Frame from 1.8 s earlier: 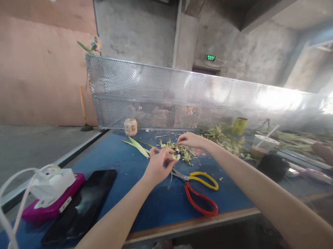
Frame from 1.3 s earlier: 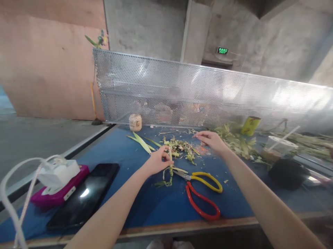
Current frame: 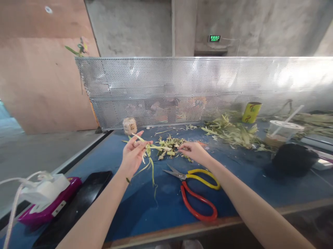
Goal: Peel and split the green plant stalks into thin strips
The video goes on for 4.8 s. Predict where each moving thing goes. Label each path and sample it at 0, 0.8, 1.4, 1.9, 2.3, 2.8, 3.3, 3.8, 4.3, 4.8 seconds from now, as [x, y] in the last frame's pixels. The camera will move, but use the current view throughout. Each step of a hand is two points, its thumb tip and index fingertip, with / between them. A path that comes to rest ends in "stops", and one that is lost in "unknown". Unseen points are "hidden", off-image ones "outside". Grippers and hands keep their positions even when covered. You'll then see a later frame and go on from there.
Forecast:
green woven plant stalk: [148, 150] [130, 140] [144, 148] [164, 169] [165, 171] [161, 167] [138, 151] [142, 151] [147, 151] [147, 153]
left hand: [146, 141]/[142, 132] [129, 136]/[119, 135] [144, 140]/[137, 136] [167, 163]/[164, 152] [168, 166]/[166, 155] [163, 160]/[161, 150] [136, 141]/[136, 133] [140, 142]/[139, 133] [144, 144]/[144, 134] [145, 147]/[146, 136]
right hand: [180, 150]/[180, 152] [187, 147]/[189, 147] [198, 130]/[200, 133] [172, 164]/[169, 163] [171, 166]/[167, 165] [177, 150]/[174, 155] [165, 135]/[163, 138] [147, 134]/[155, 140] [145, 140]/[155, 146] [142, 140]/[154, 146]

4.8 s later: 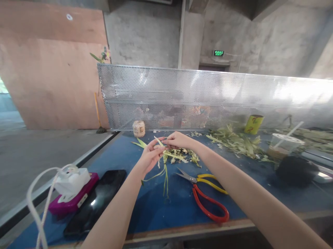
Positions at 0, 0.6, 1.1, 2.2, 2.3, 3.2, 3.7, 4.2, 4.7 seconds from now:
green woven plant stalk: [165, 154] [163, 153] [150, 150] [161, 160] [160, 158] [162, 154] [143, 139] [159, 151] [169, 161]
left hand: [164, 148]/[164, 138] [163, 146]/[162, 137] [153, 140]/[154, 131] [166, 153]/[167, 148] [164, 152]/[165, 147] [164, 145]/[163, 138] [139, 134]/[138, 132] [159, 146]/[161, 142] [171, 153]/[170, 149]
right hand: [161, 141]/[170, 148] [170, 140]/[168, 146] [178, 145]/[179, 151] [200, 131]/[196, 131] [199, 132]/[196, 132] [179, 149]/[177, 152] [182, 149]/[179, 155] [173, 158]/[168, 147] [168, 166]/[170, 164]

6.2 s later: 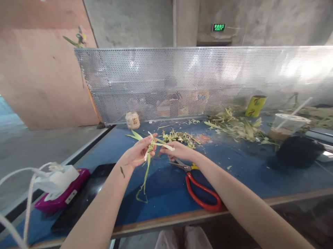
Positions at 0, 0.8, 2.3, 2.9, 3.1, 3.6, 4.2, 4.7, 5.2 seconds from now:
green woven plant stalk: [151, 147] [145, 143] [138, 141] [137, 141] [137, 141] [135, 140] [132, 137] [135, 140] [134, 139]
scissors with red and yellow handles: [197, 180] [197, 180] [199, 182] [179, 174] [177, 168] [176, 166] [180, 169] [175, 167] [179, 164]
left hand: [153, 139]/[156, 135] [148, 136]/[152, 131] [145, 134]/[147, 129] [142, 132]/[146, 127] [143, 133]/[147, 128] [141, 133]/[145, 126] [138, 135]/[143, 125] [141, 135]/[149, 128] [140, 135]/[147, 128]
right hand: [160, 153]/[160, 156] [182, 153]/[181, 149] [192, 183]/[198, 187] [180, 153]/[173, 183] [179, 147]/[171, 176] [180, 147]/[171, 173] [188, 147]/[171, 175] [181, 146]/[166, 174] [186, 144]/[172, 169]

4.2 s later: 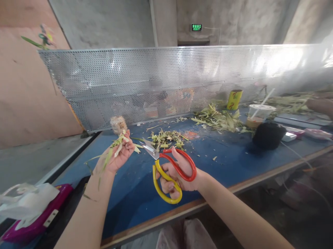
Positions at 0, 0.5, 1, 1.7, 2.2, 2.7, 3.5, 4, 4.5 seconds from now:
green woven plant stalk: [117, 143] [121, 146] [120, 145] [122, 145] [122, 145] [124, 145] [133, 154] [135, 154] [138, 156]
left hand: [124, 140]/[129, 129] [127, 140]/[135, 131] [126, 139]/[133, 131] [129, 139]/[135, 131] [129, 139]/[138, 136] [129, 139]/[137, 137] [140, 144]/[142, 143] [143, 147]/[144, 144] [144, 149]/[145, 147]
right hand: [175, 146]/[159, 175] [167, 145]/[155, 175] [173, 143]/[160, 169] [176, 142]/[160, 169] [174, 144]/[163, 170] [176, 143]/[164, 170] [176, 143]/[163, 172] [176, 143]/[161, 172] [179, 144]/[157, 173]

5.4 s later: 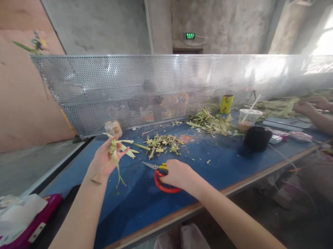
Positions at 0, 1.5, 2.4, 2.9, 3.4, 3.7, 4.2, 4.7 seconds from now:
green woven plant stalk: [113, 147] [117, 149] [119, 148] [119, 148] [121, 149] [122, 150] stops
left hand: [114, 138]/[115, 138] [114, 140]/[112, 135] [117, 140]/[116, 134] [117, 139]/[113, 133] [118, 140]/[113, 132] [119, 141]/[112, 131] [121, 141]/[113, 131] [122, 141]/[114, 131]
right hand: [159, 179]/[167, 175] [193, 126]/[192, 128] [183, 136]/[181, 137] [185, 136]/[183, 138] [185, 140]/[184, 143] [189, 142]/[188, 146] [189, 137]/[187, 139] [190, 141]/[187, 143]

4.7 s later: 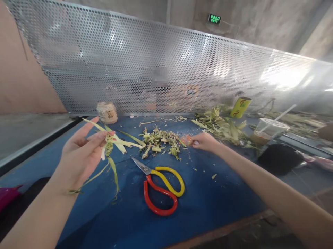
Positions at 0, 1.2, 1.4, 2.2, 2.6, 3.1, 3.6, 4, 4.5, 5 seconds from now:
green woven plant stalk: [109, 146] [126, 160] [130, 164] [142, 177] [135, 173] [138, 165] [139, 164] [140, 166] stops
left hand: [106, 134]/[99, 117] [124, 147]/[117, 123] [128, 152]/[121, 125] [141, 168]/[137, 136] [138, 161]/[135, 134] [138, 155]/[129, 130] [139, 154]/[122, 127] [139, 160]/[123, 126] [139, 160]/[120, 124] [141, 158]/[122, 126]
right hand: [194, 145]/[190, 145] [152, 148]/[144, 143] [134, 158]/[123, 144] [143, 166]/[140, 170] [148, 148]/[149, 150] [151, 146]/[152, 152] [139, 158]/[139, 160] [141, 162]/[145, 169] [146, 156]/[141, 159] [138, 165]/[138, 163]

